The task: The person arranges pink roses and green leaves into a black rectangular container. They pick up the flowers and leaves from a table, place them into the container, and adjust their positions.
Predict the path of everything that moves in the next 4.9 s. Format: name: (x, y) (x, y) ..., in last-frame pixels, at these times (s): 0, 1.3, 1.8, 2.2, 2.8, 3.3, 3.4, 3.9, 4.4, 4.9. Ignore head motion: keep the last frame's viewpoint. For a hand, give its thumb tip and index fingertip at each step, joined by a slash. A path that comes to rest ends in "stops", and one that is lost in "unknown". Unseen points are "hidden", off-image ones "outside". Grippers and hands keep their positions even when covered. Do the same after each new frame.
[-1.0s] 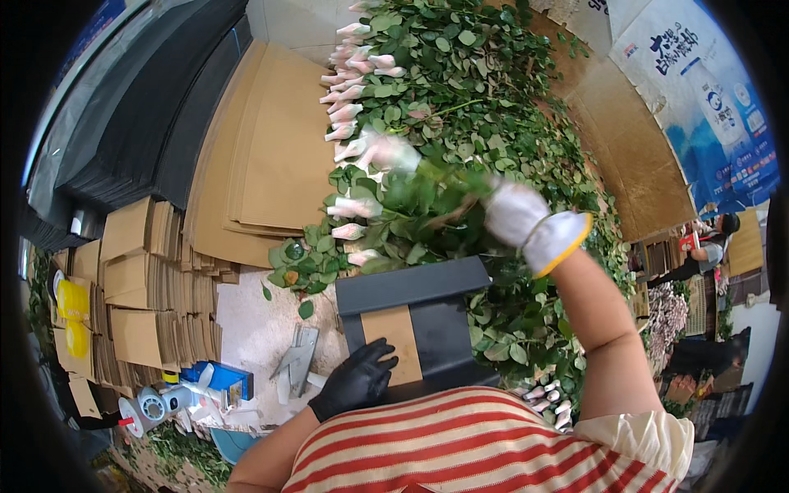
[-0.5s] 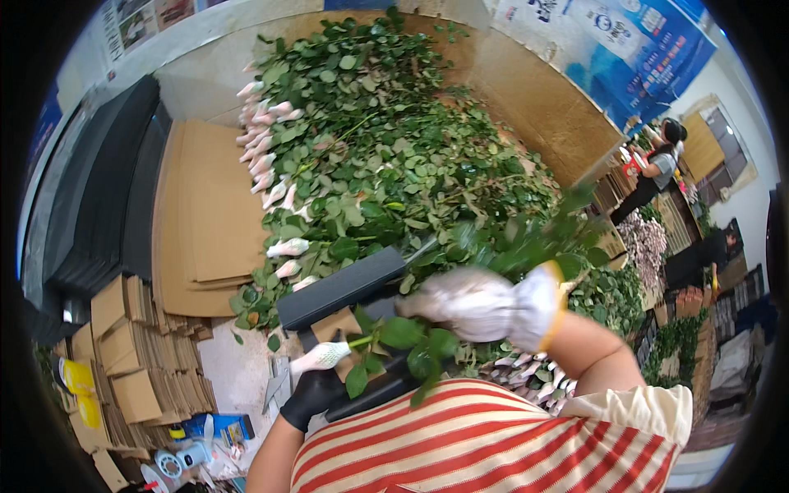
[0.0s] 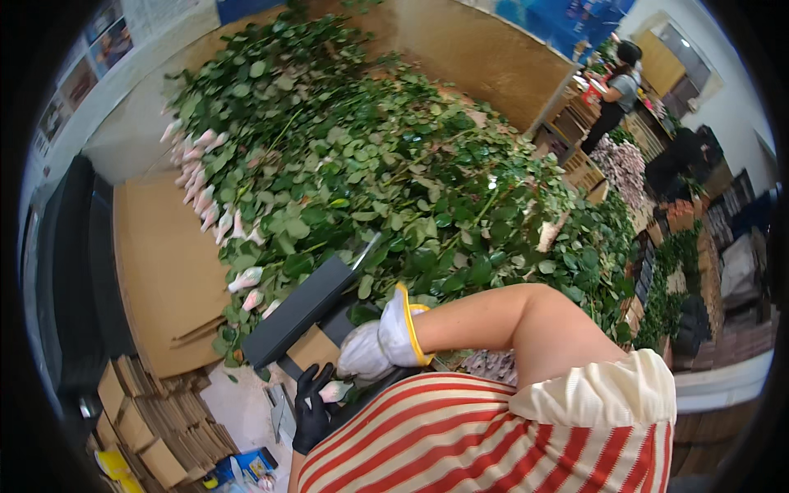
single pink rose with leafy stem: (360, 386) (377, 359) stops
large bunch of pink roses: hidden hidden (586, 298) (586, 298) (575, 294) (621, 295) (639, 295) (703, 199) (455, 31) (265, 56)
left hand: (333, 391)/(327, 368) (346, 405)/(349, 388) (314, 415)/(311, 383) (274, 408)/(259, 386) (297, 418)/(282, 382) (301, 381)/(292, 346) (314, 348)/(310, 335) (672, 419)/(722, 338) outside (219, 195)/(217, 179)
right hand: (360, 380)/(357, 371) (470, 289)/(461, 277) (634, 273)/(635, 263) (600, 280)/(610, 269) (588, 270)/(591, 264) (657, 266)/(657, 265) (679, 264)/(678, 264) unknown

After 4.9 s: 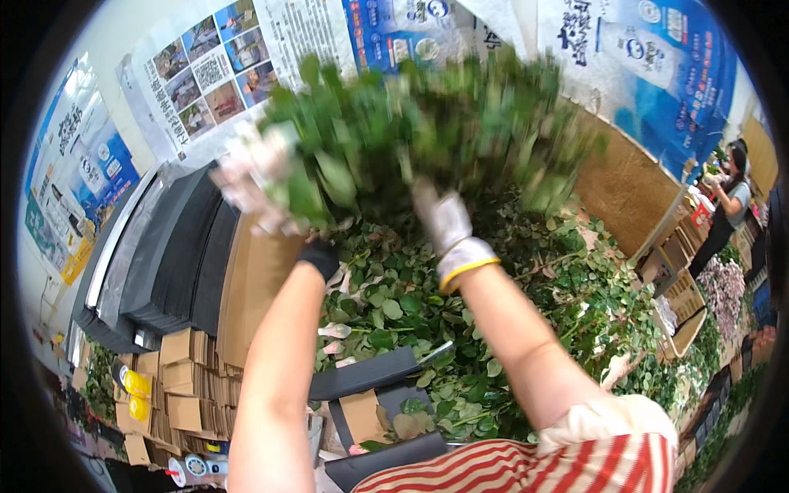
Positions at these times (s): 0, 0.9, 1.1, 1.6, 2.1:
single pink rose with leafy stem: (407, 429) hidden hidden (386, 438) (388, 436)
large bunch of pink roses: (401, 142) (401, 193) stops
left hand: (335, 258)/(337, 244) (379, 458)/(385, 443) (386, 458)/(394, 444) (317, 470)/(309, 465) (270, 480)/(265, 471)
right hand: (407, 189)/(429, 191) (409, 338)/(394, 335) (371, 430)/(369, 416) (400, 458)/(386, 437) (399, 445)/(391, 426)

